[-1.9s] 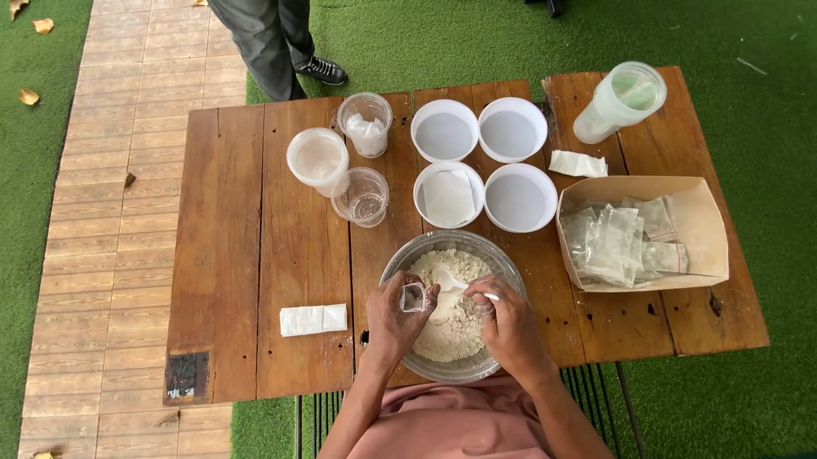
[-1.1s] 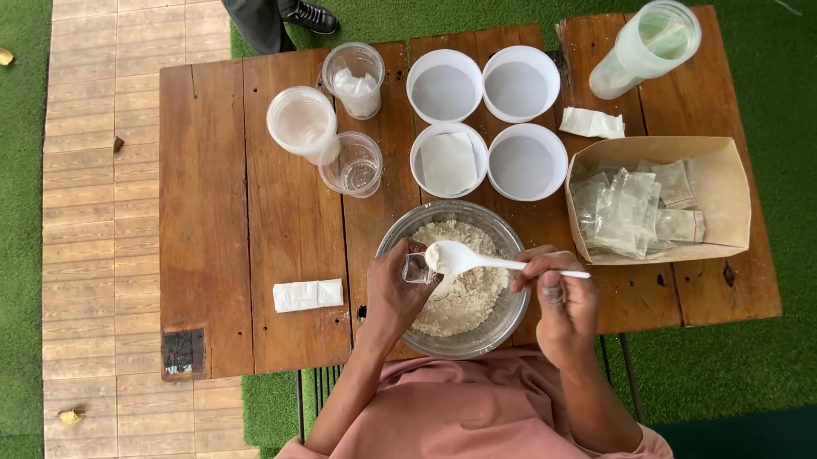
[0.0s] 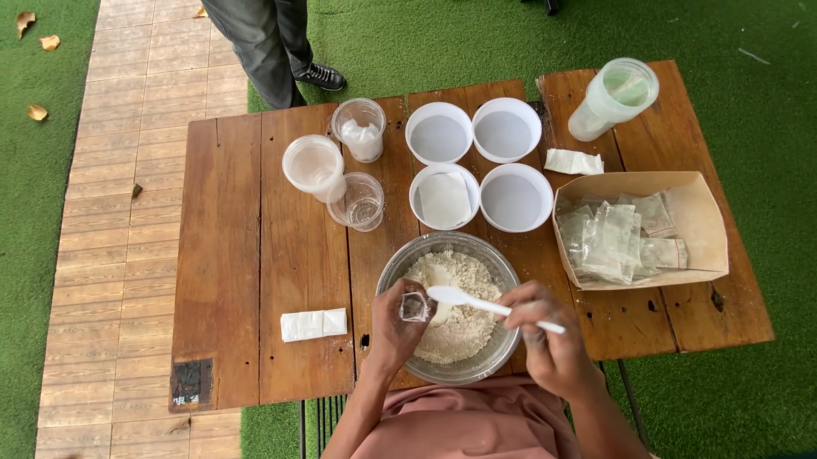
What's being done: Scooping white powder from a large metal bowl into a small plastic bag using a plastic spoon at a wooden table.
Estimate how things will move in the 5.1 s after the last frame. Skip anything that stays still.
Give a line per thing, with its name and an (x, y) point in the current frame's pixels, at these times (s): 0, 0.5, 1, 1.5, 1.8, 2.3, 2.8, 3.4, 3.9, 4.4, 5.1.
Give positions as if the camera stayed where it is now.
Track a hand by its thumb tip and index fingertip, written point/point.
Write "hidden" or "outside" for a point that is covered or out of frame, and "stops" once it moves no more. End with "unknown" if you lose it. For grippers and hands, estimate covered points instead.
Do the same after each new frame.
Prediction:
white plastic spoon: (493, 307) (466, 285) (464, 278) (493, 263) (497, 265) (495, 264) (477, 279) (464, 325) (462, 323) (502, 285) (480, 278)
small clear plastic bag: (414, 307) (409, 305) (408, 306) (408, 304) (410, 297) (418, 289) (424, 291) (436, 319) (436, 316) (415, 304) (410, 300)
left hand: (437, 304)/(428, 298) (434, 293)/(422, 293) (433, 295)/(420, 297) (439, 292)/(424, 298) (440, 280)/(426, 286) (438, 284)/(430, 282) (440, 298)/(425, 279) (434, 328)/(446, 309) (449, 324)/(440, 312) (442, 301)/(433, 291) (439, 294)/(426, 289)
right hand: (520, 320)/(506, 325) (488, 296)/(469, 292) (484, 282)/(471, 285) (534, 259)/(518, 269) (546, 265)/(526, 274) (546, 265)/(527, 273) (515, 280)/(497, 292) (508, 330)/(474, 341) (482, 319)/(461, 330) (541, 307)/(525, 301) (486, 280)/(483, 282)

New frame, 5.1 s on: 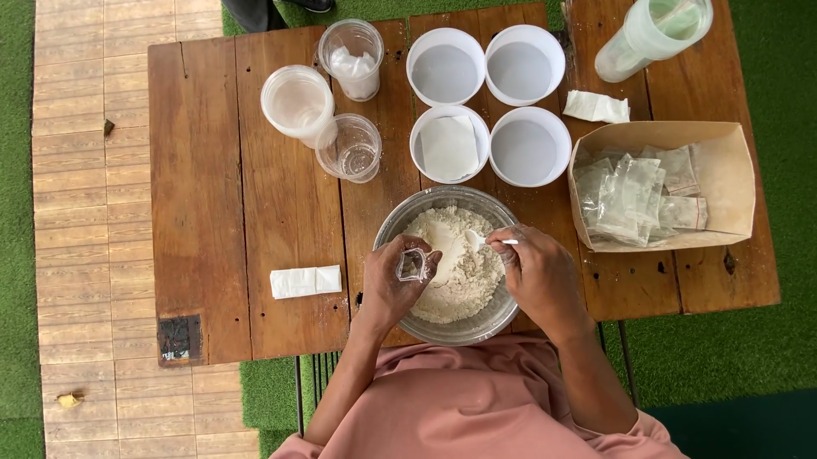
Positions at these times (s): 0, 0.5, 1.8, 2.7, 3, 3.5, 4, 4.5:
white plastic spoon: (490, 241) (504, 238) (472, 300) (480, 249) (484, 248) (524, 236) (495, 257) (494, 270)
small clear plastic bag: (412, 264) (413, 264) (441, 282) (411, 268) (411, 270) (413, 265) (423, 258) (416, 254)
left hand: (445, 258)/(430, 252) (444, 257)/(431, 254) (446, 291)/(454, 269) (442, 258)/(425, 261) (442, 259)/(426, 264) (442, 254)/(427, 258) (448, 261)/(428, 244) (441, 251)/(429, 238)
right hand: (496, 244)/(493, 245) (520, 240)/(511, 248) (519, 301)/(481, 320) (497, 254)/(486, 253) (501, 251)/(489, 253) (563, 240)/(547, 240) (528, 264)/(511, 266) (531, 284)/(508, 297)

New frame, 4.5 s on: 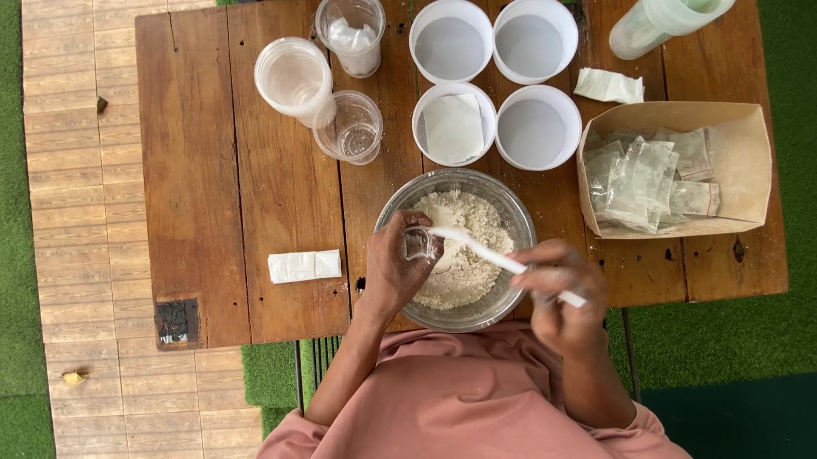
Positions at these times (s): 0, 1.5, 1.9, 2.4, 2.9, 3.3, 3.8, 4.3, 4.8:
white plastic spoon: (500, 260) (522, 217) (482, 255) (505, 252) (466, 231) (497, 220) (469, 271) (485, 230) (486, 219)
small clear plastic bag: (419, 242) (419, 243) (431, 246) (409, 244) (402, 245) (406, 246) (420, 250) (405, 248) (407, 248)
left hand: (444, 240)/(432, 226) (446, 239)/(432, 228) (447, 257)/(437, 219) (443, 237)/(427, 220) (431, 235)/(417, 224) (435, 239)/(420, 223) (450, 245)/(427, 220) (432, 237)/(413, 218) (435, 240)/(418, 221)
right hand: (539, 275)/(514, 288) (559, 222)/(541, 223) (507, 271)/(491, 270) (540, 267)/(514, 278) (485, 237)/(475, 243) (522, 222)/(509, 230) (498, 289)/(485, 300) (507, 233)/(491, 239) (508, 220)/(494, 226)

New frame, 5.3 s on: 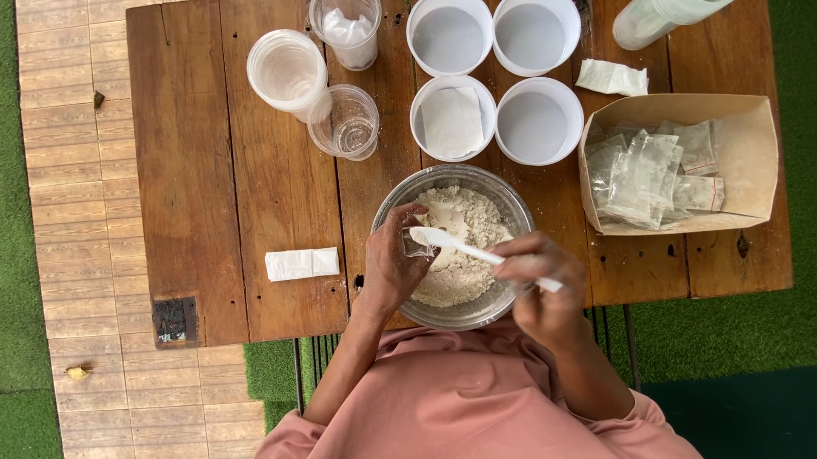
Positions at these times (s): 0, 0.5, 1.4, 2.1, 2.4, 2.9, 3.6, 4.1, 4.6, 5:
white plastic spoon: (483, 255) (489, 211) (481, 208) (470, 214) (509, 207) (484, 266) (474, 221) (464, 211) (496, 236) (480, 259)
small clear plastic bag: (417, 242) (397, 239) (398, 241) (395, 242) (401, 245) (424, 242) (396, 238) (397, 238) (408, 242) (408, 243)
left hand: (444, 240)/(424, 211) (426, 226)/(407, 207) (426, 228)/(409, 211) (425, 226)/(406, 209) (431, 231)/(413, 211) (450, 233)/(431, 198) (426, 227)/(404, 198) (427, 227)/(407, 202) (432, 240)/(414, 204) (430, 237)/(412, 204)
right hand: (511, 269)/(497, 280) (514, 228)/(497, 229) (506, 213)/(491, 216) (486, 218)/(476, 222) (549, 213)/(526, 214) (516, 291)/(498, 291) (491, 229)/(479, 236) (478, 218)/(468, 221) (540, 246)/(521, 247) (517, 276)/(496, 294)

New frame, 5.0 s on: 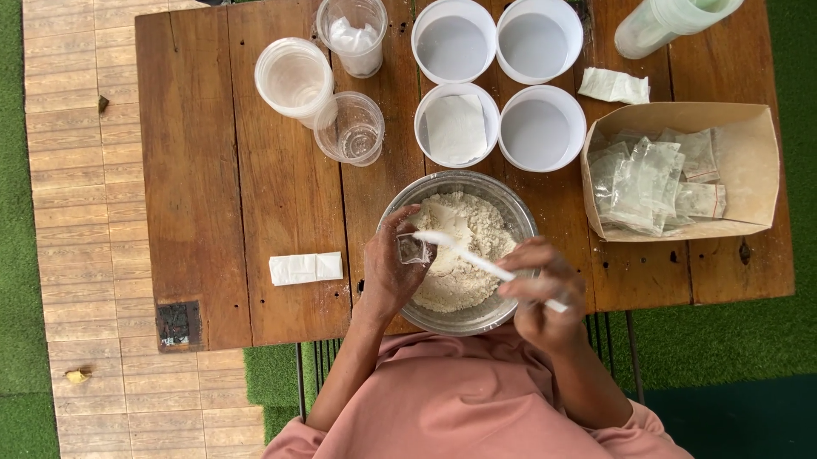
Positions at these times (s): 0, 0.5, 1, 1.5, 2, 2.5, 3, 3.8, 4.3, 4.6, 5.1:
white plastic spoon: (485, 265) (460, 228) (485, 218) (497, 236) (483, 259) (459, 222) (498, 223) (479, 270) (467, 221) (461, 221) (499, 225)
small clear plastic bag: (412, 249) (396, 249) (398, 251) (412, 250) (406, 249) (402, 251) (408, 249) (412, 251) (396, 252) (399, 251) (410, 250)
left hand: (435, 243)/(417, 210) (425, 236)/(397, 211) (426, 238)/(399, 211) (434, 248)/(412, 208) (432, 239)/(404, 206) (426, 238)/(401, 208) (433, 241)/(410, 206) (436, 243)/(410, 209) (421, 236)/(394, 211) (422, 236)/(395, 210) (435, 243)/(414, 205)
right hand: (521, 282)/(500, 300) (478, 231)/(468, 237) (512, 217)/(498, 223) (543, 238)/(521, 240) (517, 273)/(498, 287) (479, 220)/(468, 226) (544, 224)/(525, 222) (510, 288)/(493, 300) (485, 225)/(475, 228) (476, 224)/(466, 227) (542, 226)/(523, 225)

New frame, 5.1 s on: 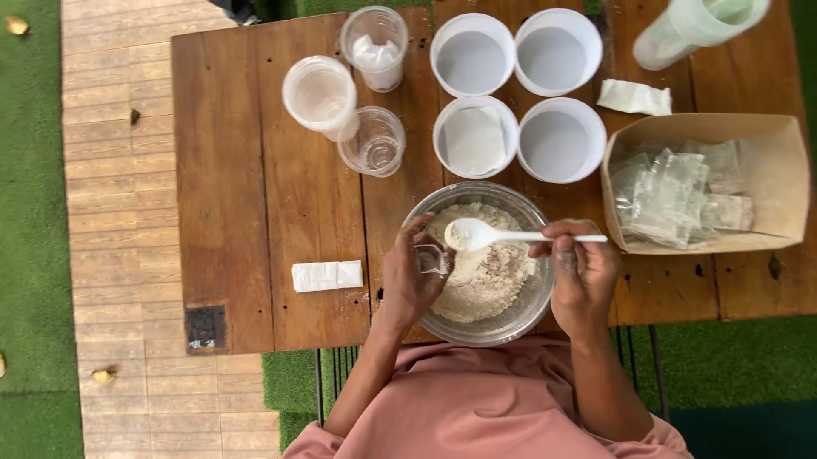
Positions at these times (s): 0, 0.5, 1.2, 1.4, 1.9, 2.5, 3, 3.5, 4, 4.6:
white plastic spoon: (518, 236) (481, 287) (486, 226) (506, 224) (477, 278) (507, 231) (484, 224) (527, 242) (486, 289) (507, 229)
left hand: (453, 253)/(433, 216) (432, 270)/(429, 219) (444, 250)/(421, 221) (444, 249)/(422, 221) (455, 254)/(428, 215) (451, 252)/(427, 218) (453, 253)/(430, 220) (457, 256)/(434, 219) (464, 258)/(435, 220) (454, 256)/(428, 217)
right hand: (561, 238)/(542, 236) (515, 303)/(486, 312) (508, 229)/(492, 231) (537, 231)/(516, 232) (504, 303)/(489, 300) (526, 244)/(512, 242) (500, 230)/(489, 230) (571, 257)/(548, 252) (517, 302)/(503, 315) (525, 237)/(514, 241)

